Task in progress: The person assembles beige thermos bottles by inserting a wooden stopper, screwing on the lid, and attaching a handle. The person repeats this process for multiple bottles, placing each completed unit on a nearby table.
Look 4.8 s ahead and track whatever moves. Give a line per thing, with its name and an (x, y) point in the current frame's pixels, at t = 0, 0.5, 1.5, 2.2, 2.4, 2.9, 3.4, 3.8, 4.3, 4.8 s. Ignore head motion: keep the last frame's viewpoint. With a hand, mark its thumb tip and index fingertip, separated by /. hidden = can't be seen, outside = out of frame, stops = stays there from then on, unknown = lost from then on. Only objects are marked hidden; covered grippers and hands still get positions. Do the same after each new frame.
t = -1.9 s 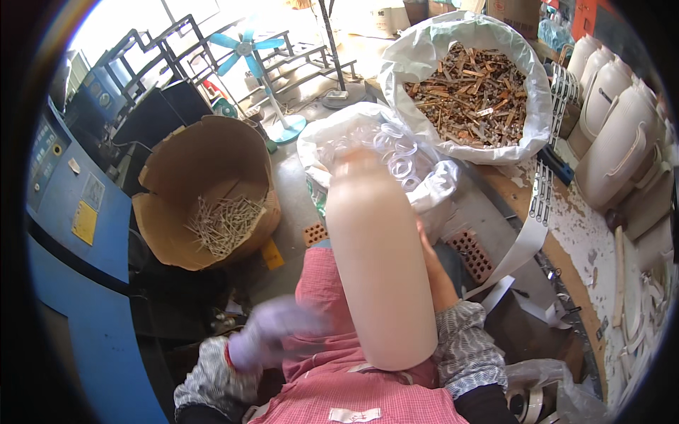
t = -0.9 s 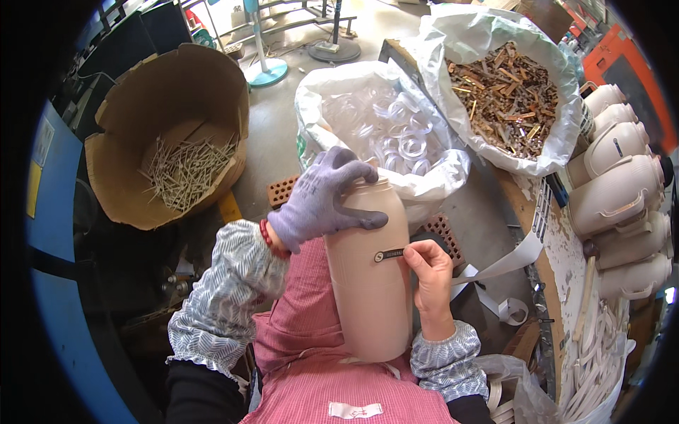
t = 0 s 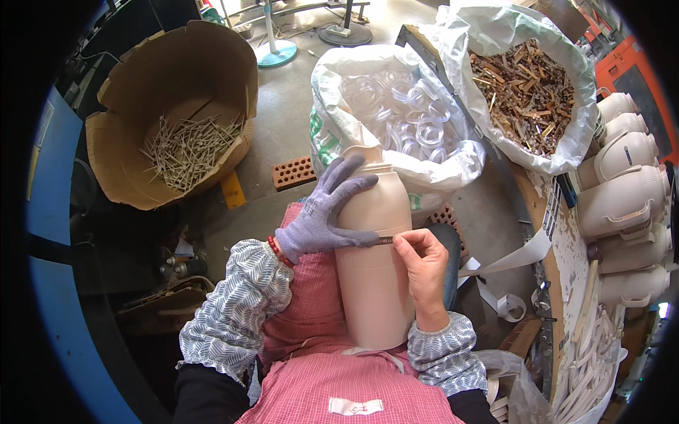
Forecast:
beige thermos shell: (373, 258) (384, 259) (149, 178) (484, 213) (473, 209) (468, 190) (439, 213) (436, 194) (304, 199) (370, 305)
black label sticker: (382, 241) (381, 261) hidden hidden hidden hidden hidden hidden hidden hidden
clear plastic ring: hidden hidden (442, 126) (559, 193) (509, 208) (507, 184) hidden hidden hidden hidden
left hand: (371, 240)/(374, 179) (369, 151)/(362, 159) (99, 121)/(80, 91) (473, 261)/(548, 149) (455, 264)/(484, 217) (456, 239)/(468, 208) (457, 245)/(481, 220) (461, 262)/(484, 239) (153, 216)/(155, 169) (270, 288)/(276, 267)
right hand: (394, 238)/(398, 238) (416, 222)/(422, 219) (437, 126)/(444, 112) (582, 196)/(580, 159) (526, 209)/(534, 184) (510, 213)/(515, 184) (510, 223)/(504, 219) (489, 243)/(487, 224) (528, 108)/(525, 101) (513, 123)/(507, 112)

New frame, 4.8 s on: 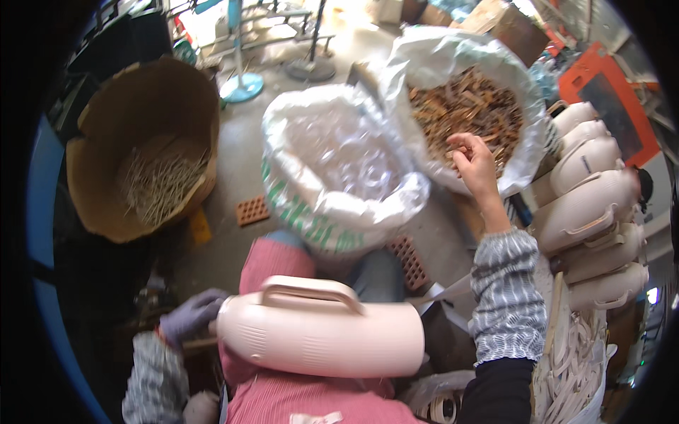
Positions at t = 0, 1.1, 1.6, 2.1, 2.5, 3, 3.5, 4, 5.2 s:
beige thermos shell: (321, 335) (325, 354) (335, 351) (335, 337) (322, 348) (306, 343) (304, 341) (414, 360) (457, 297)
short copper trim strip: (454, 148) (331, 298) (335, 297) hidden hidden hidden hidden hidden (491, 255)
copper trim strip: hidden hidden hidden hidden (330, 289) (324, 347) (310, 368) hidden hidden
wooden-handled mallet: (555, 306) (555, 306) (555, 306) (555, 306) (555, 306) (555, 306) (555, 306) (555, 306) (535, 283)
left hand: (227, 319)/(233, 300) (322, 312)/(332, 293) (331, 299)/(326, 298) (306, 361)/(320, 339) (321, 303)/(324, 279) (300, 378)/(305, 338) (291, 383)/(298, 356) (353, 342)/(374, 300) (429, 213)/(441, 203)
right hand: (456, 153)/(450, 144) (348, 307)/(344, 294) (345, 304)/(345, 291) (455, 147)/(457, 142) (343, 292)/(332, 278) (333, 360)/(326, 346) (320, 381)/(314, 367) (448, 355)/(448, 334) (551, 309)/(557, 308)

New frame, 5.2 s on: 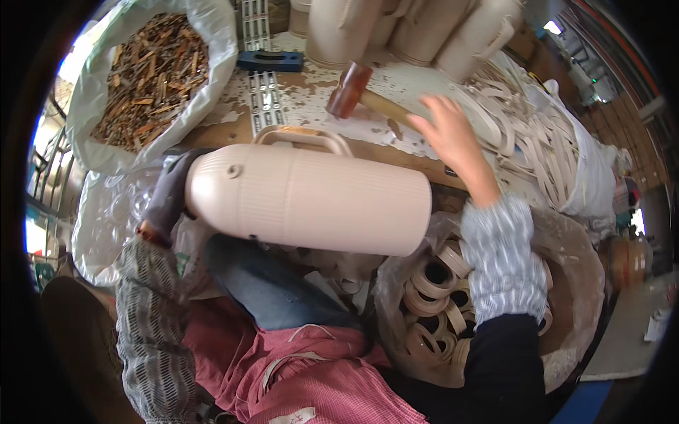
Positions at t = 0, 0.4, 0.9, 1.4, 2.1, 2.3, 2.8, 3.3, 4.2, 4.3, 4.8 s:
beige thermos shell: (308, 198) (282, 257) (203, 254) (215, 297) (180, 363) (179, 362) (176, 367) (197, 373) (233, 376) (233, 377) (179, 386)
short copper trim strip: (297, 131) (256, 187) (142, 233) (153, 250) (192, 297) (208, 291) hidden hidden (178, 322) (178, 325) hidden
wooden-handled mallet: (380, 104) (423, 110) stops
round beige base cap: hidden (478, 273) (225, 193) (189, 306) hidden hidden hidden hidden hidden hidden hidden
beige U-shaped carry handle: hidden hidden hidden hidden hidden (484, 124) (527, 127) (166, 213) (149, 272) (156, 269) hidden
left hand: (196, 176)/(201, 155) (174, 247)/(172, 226) (137, 330)/(142, 319) (141, 342)/(144, 329) (143, 368)/(116, 326) (153, 389)/(119, 343) (201, 377)/(187, 394) (261, 413)/(250, 421) (198, 359)/(194, 341) (196, 355)/(191, 339) (125, 383)/(123, 380)
right hand: (415, 113)/(427, 104) (467, 279)/(478, 267) (235, 236)/(236, 186) (230, 357)/(201, 341) (391, 132)/(383, 134) (482, 127)/(480, 139) (547, 136)/(548, 136) (225, 260)/(204, 233) (228, 304)/(220, 297) (235, 294)/(229, 295) (155, 295)/(143, 279)

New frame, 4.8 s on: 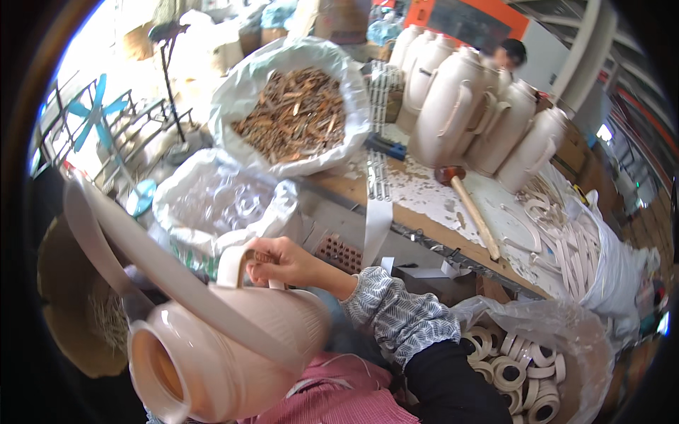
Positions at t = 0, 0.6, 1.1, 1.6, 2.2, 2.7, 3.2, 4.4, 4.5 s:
beige thermos shell: (228, 350) (516, 152) (528, 152) stops
beige thermos shell: outside outside outside outside outside (119, 386) (233, 307) stops
black label sticker: hidden hidden hidden hidden hidden hidden (384, 183) (240, 298) (238, 296)
long white sticker strip: (379, 204) (379, 204) (379, 204) (407, 199) (413, 204) (395, 215) (382, 213) (372, 205) (372, 205)
left hand: (181, 316)/(180, 312) (221, 300)/(225, 262) (209, 326)/(203, 299) outside outside (154, 400)/(151, 406) (273, 349)/(276, 331) (222, 303)/(208, 276) (230, 300)/(209, 273)
right hand: (251, 269)/(240, 254) (529, 164)/(548, 159) (375, 184)/(373, 174) (406, 165)/(407, 159) (408, 163)/(405, 153) (391, 181)/(387, 174) (383, 185)/(382, 177) (246, 289)/(251, 289) (247, 289)/(252, 289)

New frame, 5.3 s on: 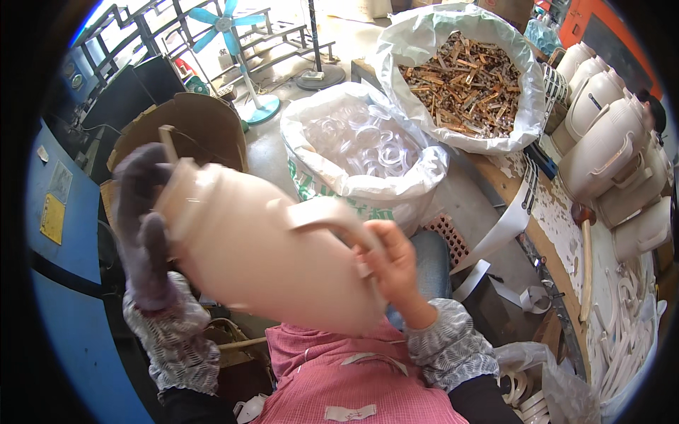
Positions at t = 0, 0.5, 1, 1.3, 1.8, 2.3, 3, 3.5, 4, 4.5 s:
beige thermos shell: (271, 249) (223, 289) (138, 225) (319, 216) (374, 208) (360, 212) (349, 303) (374, 329) (373, 333) (368, 333)
clear plastic ring: hidden (390, 149) (412, 145) (459, 185) (466, 208) hidden hidden hidden hidden hidden
short copper trim strip: hidden hidden hidden hidden hidden hidden hidden (420, 170) (364, 267) (358, 277)
left hand: (142, 220)/(150, 156) (130, 283)/(137, 272) (121, 208)/(93, 189) (324, 268)/(331, 252) (448, 257)/(484, 168) (426, 276)/(466, 205) (218, 261)/(221, 236) (365, 283)/(366, 267) (356, 278)/(362, 258) (353, 287)/(358, 276)
right hand: (357, 251)/(356, 227) (390, 142)/(388, 137) (404, 148)/(403, 149) (466, 177)/(458, 191) (456, 238)/(456, 222) (417, 260)/(418, 253) (455, 124)/(453, 117) (423, 168)/(422, 162) (375, 271)/(372, 261) (375, 282)/(369, 271)

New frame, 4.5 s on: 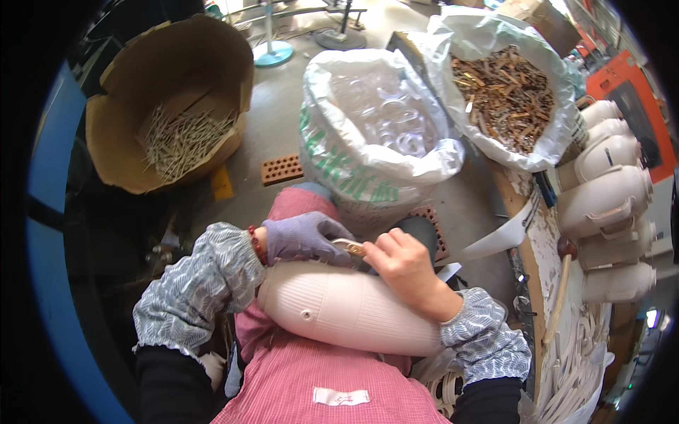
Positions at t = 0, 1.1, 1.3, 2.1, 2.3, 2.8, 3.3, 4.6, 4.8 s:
beige thermos shell: (350, 311) (361, 299) (360, 296) (341, 279) (334, 286) (343, 289) (491, 285) (407, 264) (385, 238)
short copper trim strip: (356, 250) hidden hidden hidden hidden hidden (535, 265) (445, 207) (411, 170)
copper trim strip: hidden hidden (483, 121) (360, 291) (339, 311) (335, 298) hidden hidden hidden
round beige base cap: hidden hidden hidden hidden hidden hidden hidden (452, 387) (481, 379)
left hand: (349, 259)/(353, 249) (336, 285)/(347, 262) (342, 279)/(362, 243) (338, 321)/(351, 278) (319, 333)/(329, 292) (325, 324)/(336, 295) (477, 210)/(478, 202) (366, 157)/(374, 154) (310, 146)/(321, 139)
right hand: (373, 259)/(371, 247) (491, 114)/(487, 111) (482, 123)/(481, 119) (367, 304)/(360, 290) (350, 323)/(347, 312) (347, 329)/(348, 298) (553, 249)/(564, 244) (439, 397)/(460, 385) (485, 377)/(498, 364)

